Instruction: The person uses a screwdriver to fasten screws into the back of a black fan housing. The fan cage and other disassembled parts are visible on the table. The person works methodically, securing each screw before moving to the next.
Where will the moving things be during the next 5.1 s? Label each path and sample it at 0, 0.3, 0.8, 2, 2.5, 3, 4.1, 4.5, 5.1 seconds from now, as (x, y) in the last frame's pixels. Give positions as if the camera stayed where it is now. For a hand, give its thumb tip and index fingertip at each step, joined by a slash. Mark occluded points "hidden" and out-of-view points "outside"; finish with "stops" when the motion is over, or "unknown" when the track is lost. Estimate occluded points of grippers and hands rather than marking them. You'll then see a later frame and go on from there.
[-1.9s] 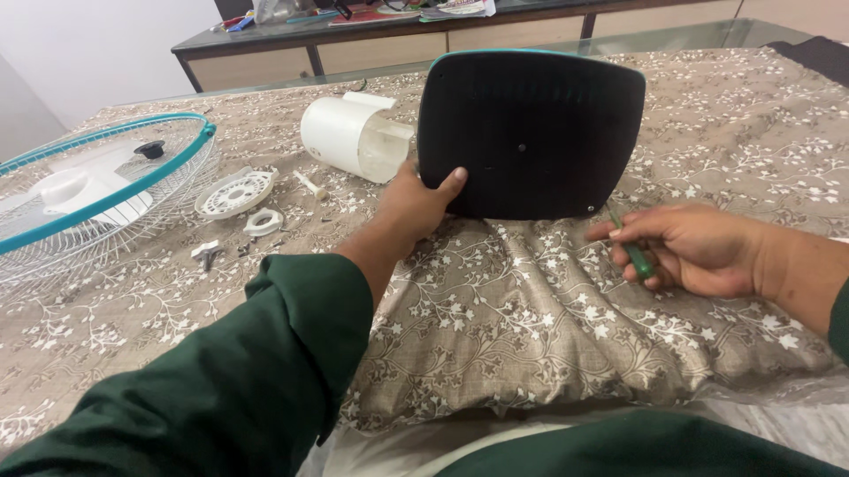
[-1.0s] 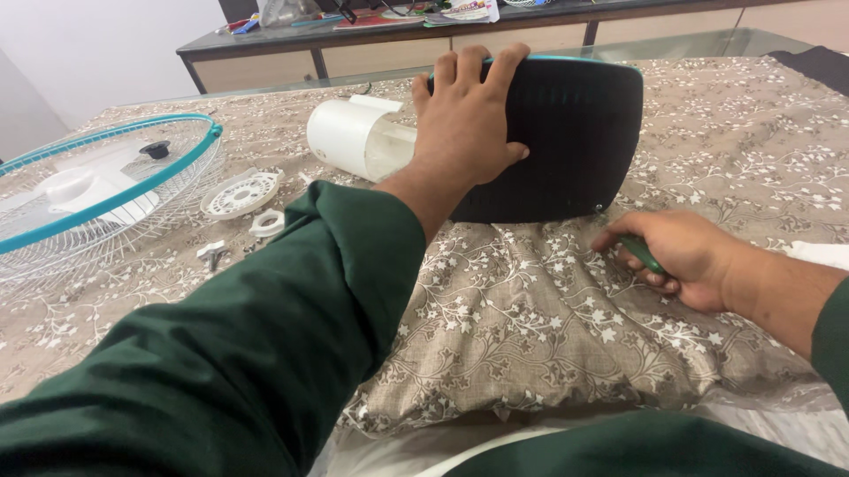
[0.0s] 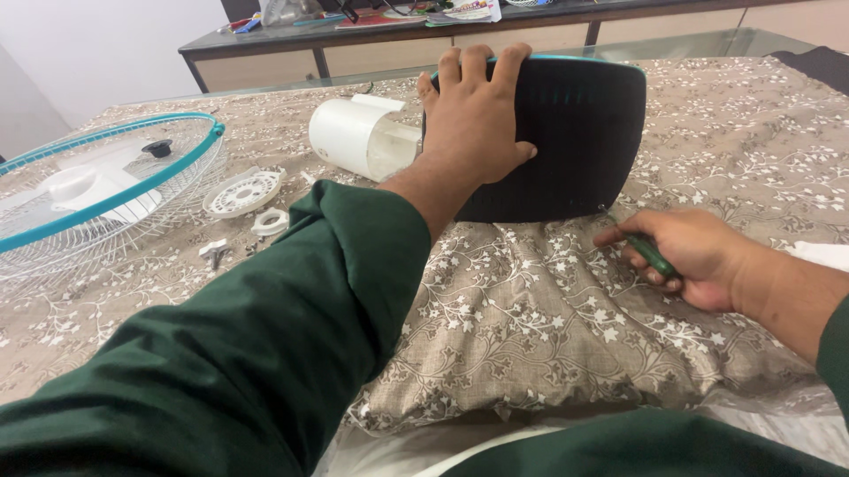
green-handled screwdriver: (641, 246) (641, 245) (621, 253) (648, 241) (636, 246) (627, 250) (630, 244) stops
right hand: (631, 227)/(601, 244) (629, 228)/(603, 247) (609, 228)/(602, 247) (614, 216)/(620, 237) (626, 224)/(612, 240) (614, 225)/(610, 238) (612, 218)/(616, 234) stops

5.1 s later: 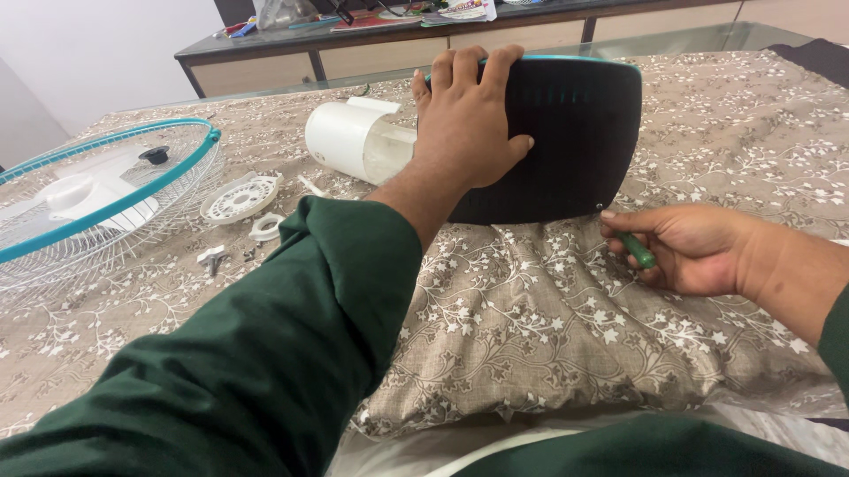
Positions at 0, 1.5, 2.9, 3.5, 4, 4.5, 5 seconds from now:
green-handled screwdriver: (629, 241) (654, 232) (648, 243) (631, 253) (625, 253) (632, 249) (635, 246)
right hand: (609, 217)/(615, 233) (636, 214)/(621, 231) (622, 226)/(622, 236) (615, 233)/(601, 243) (615, 231)/(601, 242) (613, 229)/(601, 231) (615, 225)/(603, 232)

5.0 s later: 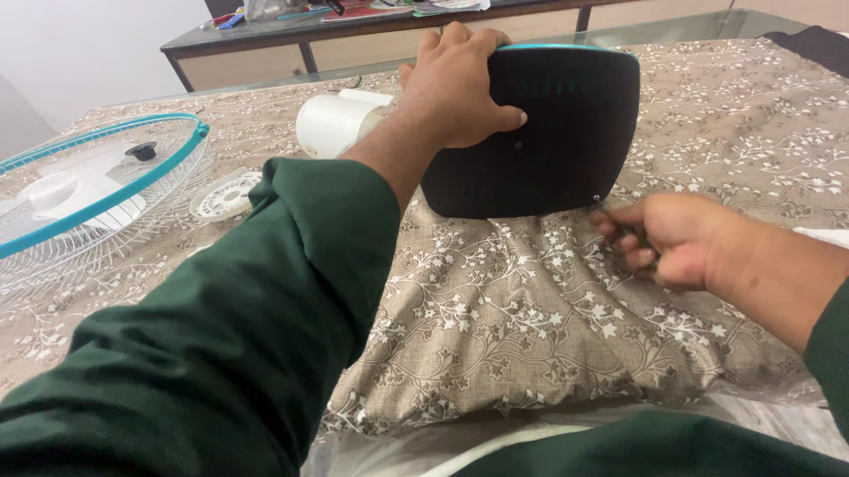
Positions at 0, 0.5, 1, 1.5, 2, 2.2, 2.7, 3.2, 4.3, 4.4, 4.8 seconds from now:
green-handled screwdriver: (630, 235) (614, 236) (619, 215) (614, 209) (624, 221) (623, 218) (624, 221) (620, 221) (631, 233) stops
left hand: (517, 124)/(499, 40) (512, 124)/(497, 40) (510, 115)/(497, 41) (507, 117)/(496, 41) stops
right hand: (610, 213)/(598, 220) (613, 212)/(602, 206) (608, 223)/(623, 210) (612, 221)/(616, 210) (619, 233)/(610, 210) (619, 236)/(617, 209) (605, 200)/(604, 220) (599, 208)/(604, 225) (612, 210)/(596, 220) stops

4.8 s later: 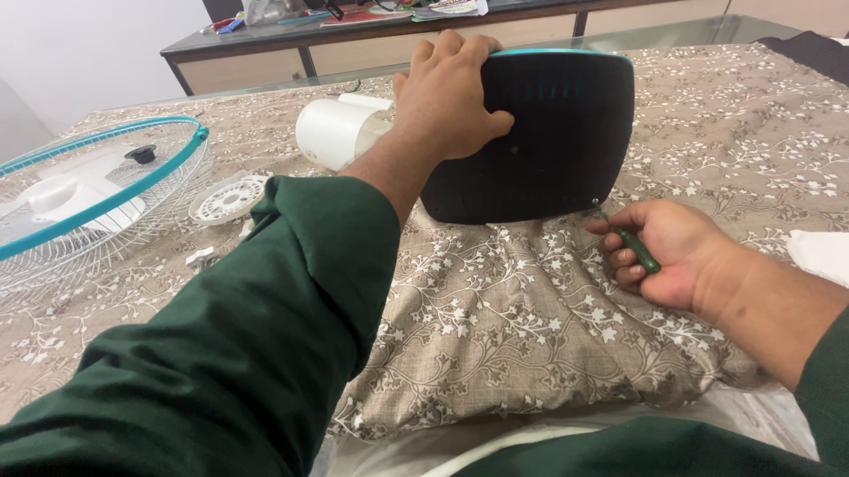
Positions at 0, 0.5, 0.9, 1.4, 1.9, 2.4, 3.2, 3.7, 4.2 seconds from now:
green-handled screwdriver: (630, 240) (635, 240) (629, 241) (625, 238) (629, 249) (626, 244) (601, 251) (601, 253) (596, 238)
left hand: (502, 125)/(490, 44) (501, 125)/(491, 48) (502, 126)/(494, 51) (503, 126)/(493, 48) (501, 122)/(499, 53) (503, 121)/(497, 48) (504, 128)/(496, 49) (613, 225)/(575, 206) (627, 262)/(575, 277)
right hand: (611, 221)/(594, 230) (618, 220)/(601, 228) (616, 215)/(597, 224) (618, 216)/(599, 226) (603, 223)/(607, 231) (615, 218)/(603, 224) (585, 226)/(588, 228) (593, 214)/(591, 225) (587, 217)/(582, 228)

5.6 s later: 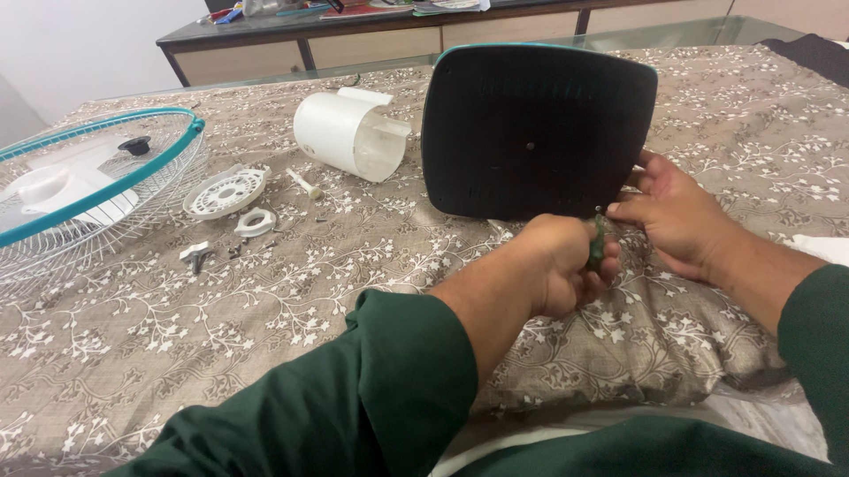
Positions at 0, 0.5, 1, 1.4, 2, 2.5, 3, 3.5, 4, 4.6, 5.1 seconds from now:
green-handled screwdriver: (597, 242) (598, 245) (594, 242) (604, 241) (606, 252) (610, 254) (609, 251) (608, 254) stops
left hand: (587, 227)/(607, 248) (603, 223)/(623, 238) (589, 222)/(610, 234) (601, 221)/(620, 235) (609, 230)/(619, 254) (613, 236)/(626, 257) (604, 235)/(618, 249) (620, 220)/(622, 241) (624, 230)/(626, 248) (622, 236)/(614, 257) (623, 238)/(615, 259)

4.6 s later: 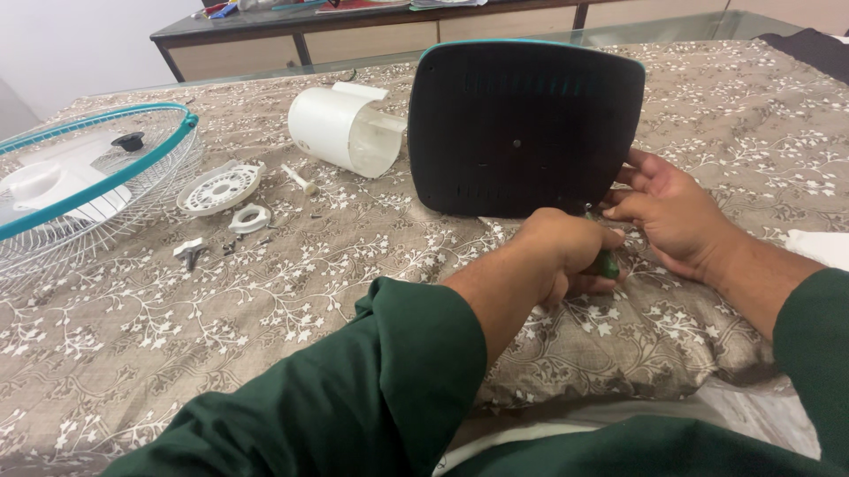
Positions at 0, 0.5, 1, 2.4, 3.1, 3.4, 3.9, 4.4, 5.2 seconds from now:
green-handled screwdriver: (604, 253) (603, 252) (600, 247) (588, 230) (591, 238) (598, 242) (645, 233) (629, 227) (634, 236)
left hand: (620, 231)/(612, 251) (621, 233)/(613, 254) (612, 219)/(624, 230) (585, 220)/(610, 226) (584, 216)/(606, 225) (579, 208)/(596, 222) (458, 118)/(370, 103) (467, 172)/(445, 155) (466, 173)/(447, 155)
right hand: (613, 207)/(599, 151) (615, 209)/(602, 151) (614, 211)/(595, 158) (613, 204)/(613, 174) (596, 212)/(582, 236) (597, 214)/(587, 231) (631, 222)/(609, 237) (627, 218)/(622, 237) (618, 217)/(622, 232)

